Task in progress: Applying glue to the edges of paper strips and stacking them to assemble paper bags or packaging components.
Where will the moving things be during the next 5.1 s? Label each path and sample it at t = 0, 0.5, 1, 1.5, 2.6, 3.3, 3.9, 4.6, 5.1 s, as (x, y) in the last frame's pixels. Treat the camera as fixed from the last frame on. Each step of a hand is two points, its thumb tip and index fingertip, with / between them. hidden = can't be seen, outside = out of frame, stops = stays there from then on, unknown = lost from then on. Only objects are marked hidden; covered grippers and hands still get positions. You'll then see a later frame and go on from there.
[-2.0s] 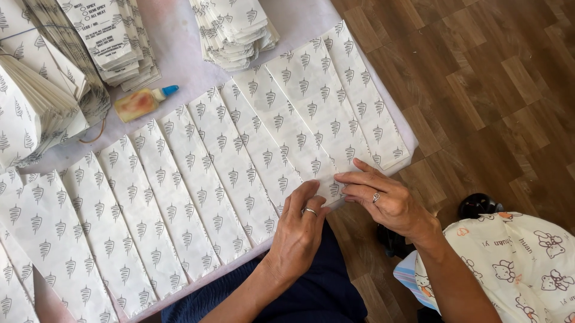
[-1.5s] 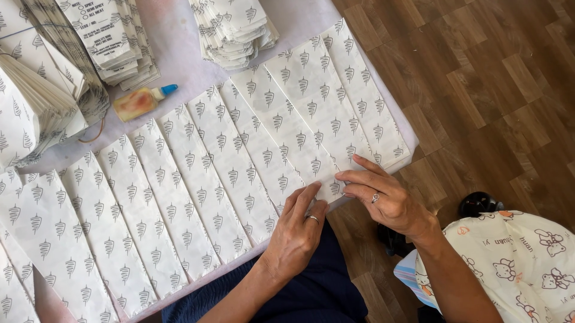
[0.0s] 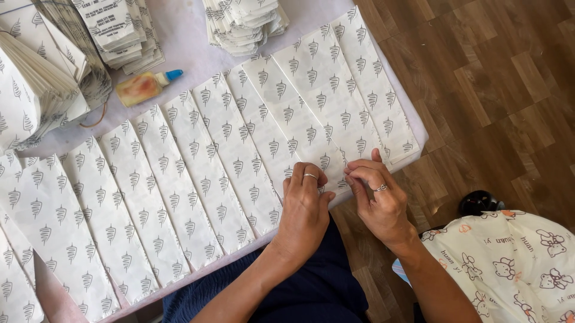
left hand: (332, 196)/(327, 187) (331, 191)/(328, 185) (296, 206)/(300, 199) (292, 219)/(289, 216) (293, 215)/(288, 222) (300, 206)/(292, 204) (305, 207)/(294, 199) (252, 238)/(251, 233) (254, 241)/(253, 234)
right hand: (348, 175)/(350, 176) (346, 175)/(347, 172) (339, 189)/(335, 181) (316, 207)/(313, 201) (314, 204)/(320, 209) (312, 196)/(312, 196) (306, 199)/(309, 195) (281, 231)/(271, 217) (279, 232)/(272, 223)

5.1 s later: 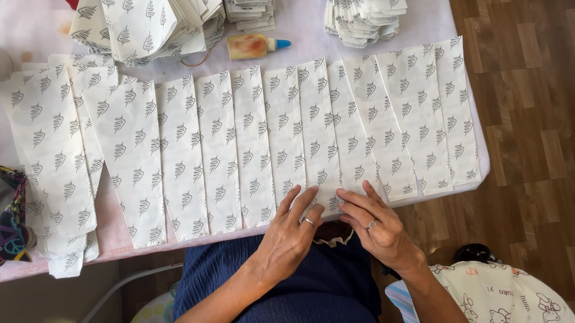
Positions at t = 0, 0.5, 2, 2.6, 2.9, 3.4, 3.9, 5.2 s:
left hand: (318, 215)/(321, 208) (313, 216)/(316, 216) (305, 210)/(316, 205) (279, 229)/(282, 224) (285, 225)/(283, 217) (281, 229)/(280, 222) (283, 215)/(276, 223) (270, 228)/(270, 220)
right hand: (341, 214)/(342, 203) (344, 209)/(342, 207) (338, 198)/(342, 190) (302, 226)/(302, 215) (304, 220)/(306, 210) (308, 220)/(306, 216) (303, 212)/(306, 217) (311, 208)/(298, 202)

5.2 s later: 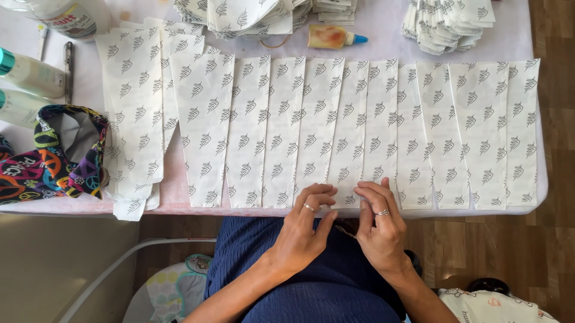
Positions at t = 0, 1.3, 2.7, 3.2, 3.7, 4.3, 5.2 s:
left hand: (327, 209)/(330, 202) (298, 207)/(296, 208) (303, 201)/(296, 197) (287, 211)/(289, 205) (256, 211)/(260, 204) (258, 208)/(258, 206) (260, 203)/(257, 208)
right hand: (368, 198)/(358, 190) (321, 207)/(320, 206) (320, 200)/(319, 195) (325, 198)/(316, 195) (282, 208)/(281, 201) (280, 208)/(280, 204) (281, 204)/(284, 206)

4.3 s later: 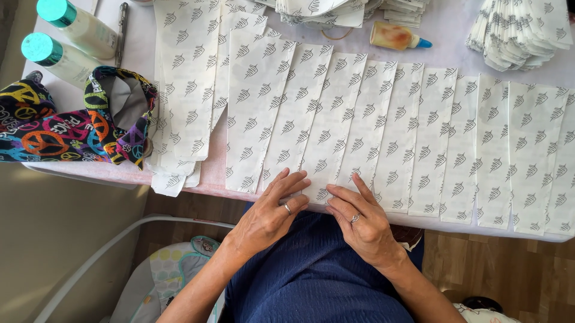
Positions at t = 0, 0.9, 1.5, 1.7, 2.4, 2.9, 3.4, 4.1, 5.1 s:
left hand: (305, 201)/(306, 199) (306, 196)/(301, 201) (298, 192)/(298, 195) (315, 195)/(303, 191) (287, 201)/(292, 199) (263, 192)/(268, 180) (263, 196)/(263, 189) (265, 192)/(261, 194) (260, 187)/(245, 181)
right hand: (326, 204)/(327, 200) (327, 200)/(330, 202) (326, 196)/(325, 191) (326, 197)/(326, 191) (331, 195)/(323, 191) (281, 195)/(282, 182) (283, 196)/(285, 194) (284, 193)/(288, 196) (284, 191)/(288, 188)

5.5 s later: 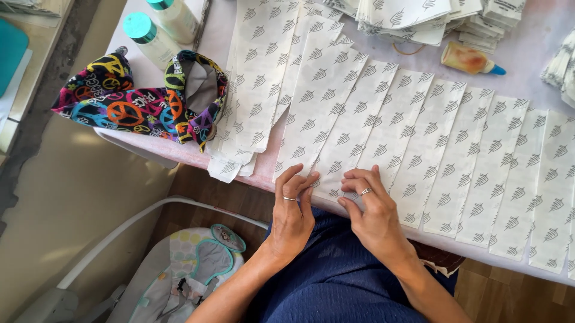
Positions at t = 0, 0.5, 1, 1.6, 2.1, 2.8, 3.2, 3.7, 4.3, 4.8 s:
left hand: (308, 187)/(308, 180) (276, 185)/(278, 172) (274, 184)/(277, 181) (285, 175)/(277, 167) (277, 171)/(276, 160) (271, 167)/(272, 159) (275, 168)/(272, 159) (304, 198)/(306, 191) (415, 249)/(416, 223) (411, 242)/(411, 224)
right hand: (335, 196)/(344, 190) (291, 192)/(297, 184) (296, 189)/(299, 188) (295, 180)/(304, 180) (304, 178)/(302, 173) (302, 181)/(304, 174) (304, 180)/(307, 173) (326, 223)/(328, 207) (422, 250)/(429, 238) (422, 248)/(428, 251)

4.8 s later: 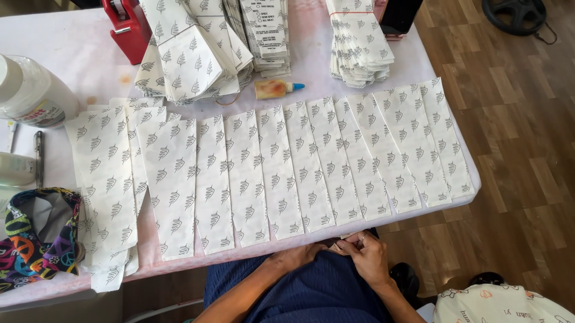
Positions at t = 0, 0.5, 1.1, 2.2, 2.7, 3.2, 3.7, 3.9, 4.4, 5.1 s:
bunch of white patterned paper bags: (308, 166) (308, 166) (308, 166) (305, 169) (282, 175) (280, 177) (280, 182) (274, 182) (277, 177) (236, 153)
left hand: (327, 244)/(321, 228) (310, 249)/(315, 238) (318, 244)/(314, 231) (233, 204)/(204, 172) (231, 178)/(188, 167) (271, 178)/(237, 161) (273, 188)/(240, 169) (266, 186)/(231, 167) (263, 184)/(236, 173) (249, 168)/(231, 164)
right hand: (339, 243)/(346, 242) (343, 242)/(350, 244) (339, 244)/(348, 246) (395, 155)/(423, 133) (334, 181)/(371, 150) (306, 199)/(331, 158) (303, 188)/(325, 155) (305, 188)/(328, 157) (294, 184)/(318, 152) (265, 184)/(261, 161)

